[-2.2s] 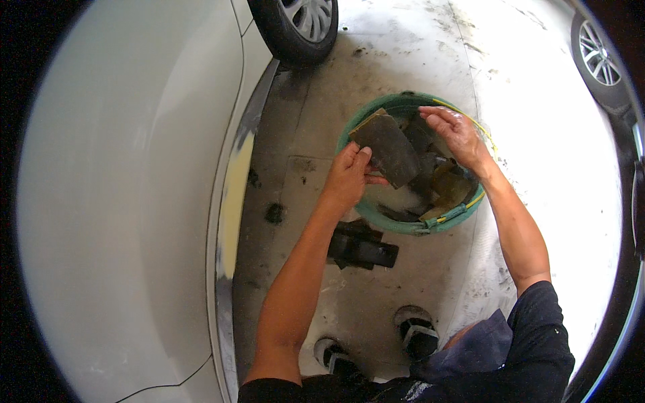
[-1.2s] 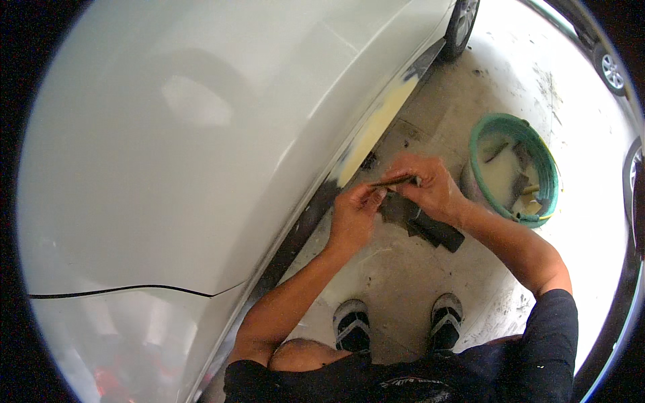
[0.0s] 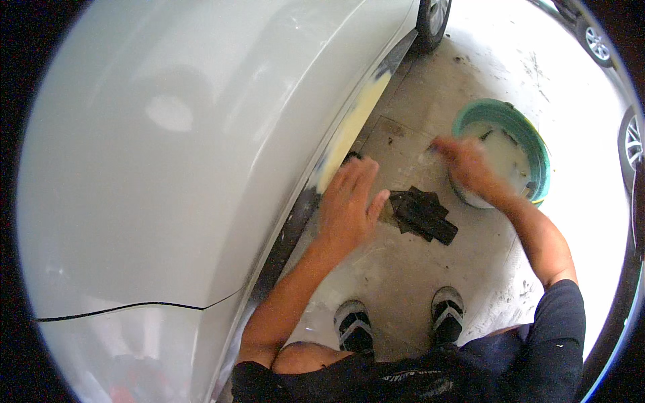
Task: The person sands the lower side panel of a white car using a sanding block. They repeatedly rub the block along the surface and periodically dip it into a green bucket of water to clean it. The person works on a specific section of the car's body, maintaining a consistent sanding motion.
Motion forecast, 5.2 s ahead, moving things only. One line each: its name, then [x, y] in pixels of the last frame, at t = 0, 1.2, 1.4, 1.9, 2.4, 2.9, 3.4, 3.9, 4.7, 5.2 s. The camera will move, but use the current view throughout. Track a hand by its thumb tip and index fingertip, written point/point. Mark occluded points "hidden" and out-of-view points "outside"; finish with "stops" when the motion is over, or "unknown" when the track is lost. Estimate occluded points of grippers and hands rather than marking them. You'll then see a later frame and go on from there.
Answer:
dark sanding block wrapped in sandpaper: [435, 148] [359, 128] [358, 126] [365, 110] [345, 131] [360, 107] [374, 96] [358, 124] [358, 108] [375, 83]
left hand: [382, 196]/[372, 170] [363, 279]/[363, 257] [361, 268]/[361, 246] [363, 247]/[356, 228] [364, 245]/[354, 228] [357, 243]/[348, 226] [357, 245]/[348, 227] [354, 246]/[346, 228] [350, 246]/[341, 228] [349, 242]/[341, 225]
right hand: [444, 159]/[437, 151] [352, 123]/[363, 126] [355, 124]/[365, 128] [354, 113]/[362, 121] [347, 111]/[356, 115] [357, 106]/[366, 112] [360, 108]/[367, 115] [358, 108]/[367, 114] [360, 91]/[368, 95] [365, 86]/[376, 92]

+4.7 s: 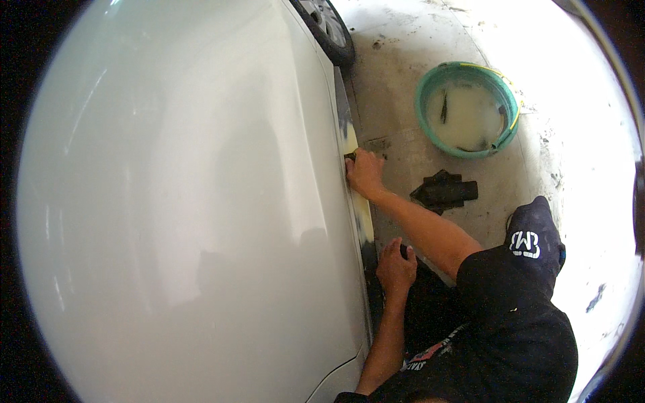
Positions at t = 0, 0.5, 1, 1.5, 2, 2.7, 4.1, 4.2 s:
dark sanding block wrapped in sandpaper: [352, 157] [348, 132] [347, 133] [345, 123] [353, 164] [346, 138] [347, 151] [347, 139]
right hand: [344, 146]/[351, 143] [344, 140]/[354, 136] [341, 130]/[349, 122] [340, 135]/[351, 130] [350, 165]/[356, 165] [346, 152]/[351, 150] stops

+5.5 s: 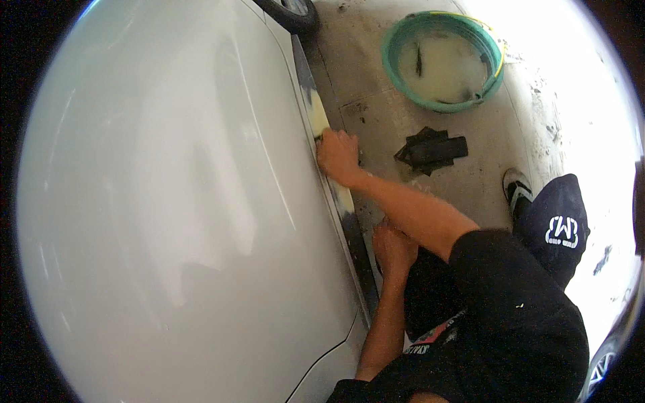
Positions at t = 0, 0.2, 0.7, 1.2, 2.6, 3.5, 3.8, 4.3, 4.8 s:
dark sanding block wrapped in sandpaper: [321, 141] [305, 102] [362, 71] hidden [317, 77] [319, 90] [319, 94] [312, 101] [313, 161]
left hand: [413, 223]/[403, 219] [409, 226]/[396, 222] [383, 196]/[368, 183] [358, 192]/[335, 181] [328, 143]/[313, 131] [381, 261]/[358, 239] [380, 263]/[356, 240] [381, 257]/[356, 236] [361, 264]/[355, 246]
right hand: [319, 141]/[323, 137] [307, 109]/[311, 105] [356, 75]/[364, 70] [425, 60]/[428, 62] [316, 82]/[305, 74] [318, 93]/[287, 76] [321, 108]/[290, 96] [313, 105]/[303, 84] [310, 162]/[319, 157]

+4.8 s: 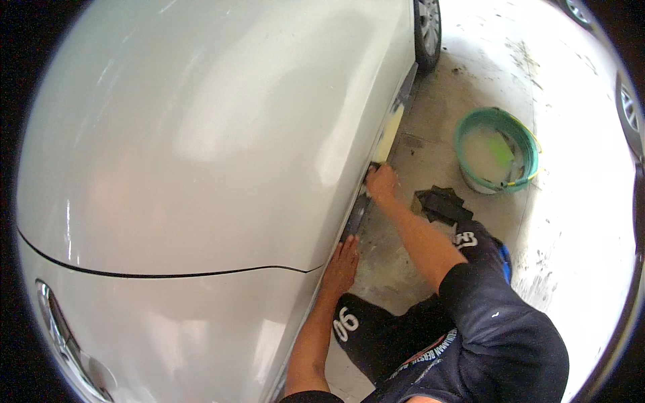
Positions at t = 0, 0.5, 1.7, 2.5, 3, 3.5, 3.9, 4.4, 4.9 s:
dark sanding block wrapped in sandpaper: [374, 169] [379, 165] [377, 155] [360, 135] [340, 161] [341, 155] [337, 177] [339, 170] [334, 189]
left hand: [354, 267]/[359, 250] [358, 273]/[359, 262] [360, 265]/[359, 254] [336, 265]/[338, 253] [323, 275]/[323, 265] [318, 282]/[320, 270] [321, 277]/[325, 264] [320, 272]/[325, 258] [327, 264]/[331, 247]
right hand: [372, 168]/[379, 170] [383, 163]/[388, 160] [372, 157]/[380, 155] [355, 151]/[359, 148] [339, 154]/[345, 152] [338, 153]/[345, 151] [333, 176]/[341, 174] stops

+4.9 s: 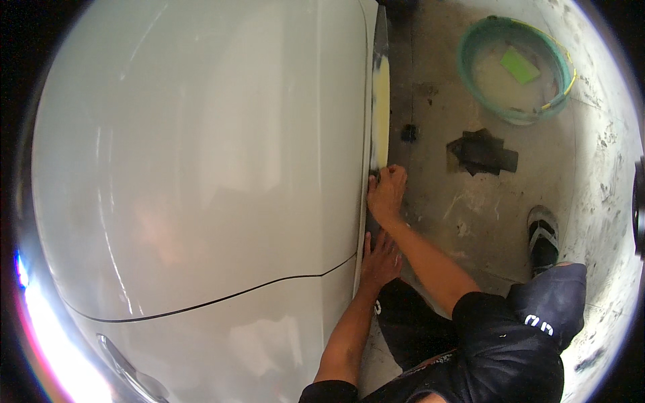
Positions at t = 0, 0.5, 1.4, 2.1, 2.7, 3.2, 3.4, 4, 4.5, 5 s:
dark sanding block wrapped in sandpaper: [377, 176] [376, 148] [373, 174] [372, 177] [379, 111] [381, 120] [382, 124] [384, 136] [386, 158] [389, 183]
left hand: [400, 257]/[399, 238] [398, 258]/[397, 239] [396, 257]/[395, 240] [395, 253]/[392, 240] [396, 252]/[392, 239] [391, 252]/[390, 239] [389, 253]/[388, 240] [394, 246]/[391, 231] [406, 237]/[405, 221] [408, 264]/[402, 251]
right hand: [372, 167]/[380, 159] [373, 163]/[382, 158] [369, 165]/[378, 160] [368, 170]/[377, 163] [378, 116]/[386, 109] [505, 69]/[509, 67] [476, 53]/[476, 49] [373, 132]/[390, 124] [387, 136]/[400, 131] [382, 174]/[396, 165]

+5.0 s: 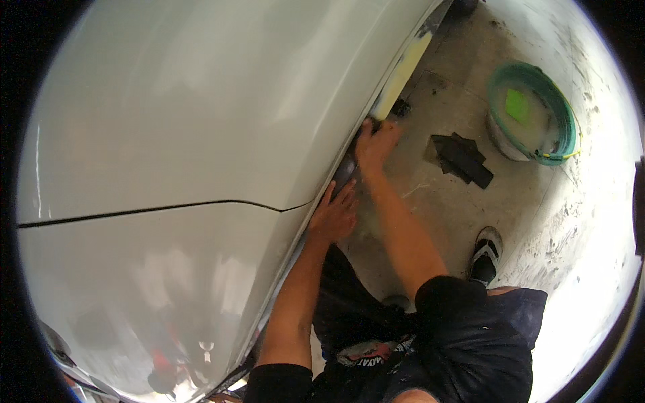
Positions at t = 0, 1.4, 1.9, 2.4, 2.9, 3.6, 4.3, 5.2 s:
dark sanding block wrapped in sandpaper: [374, 125] [395, 72] [378, 102] [375, 105] [377, 97] [408, 39] [367, 105] [373, 93]
left hand: [355, 216]/[352, 201] [348, 217]/[348, 203] [345, 217]/[346, 203] stops
right hand: [373, 114]/[389, 114] [383, 80]/[396, 81] [375, 89]/[388, 89] [369, 100]/[380, 99] [375, 93]/[384, 89] [404, 36]/[415, 36] [366, 96]/[376, 95] [368, 94]/[379, 92]

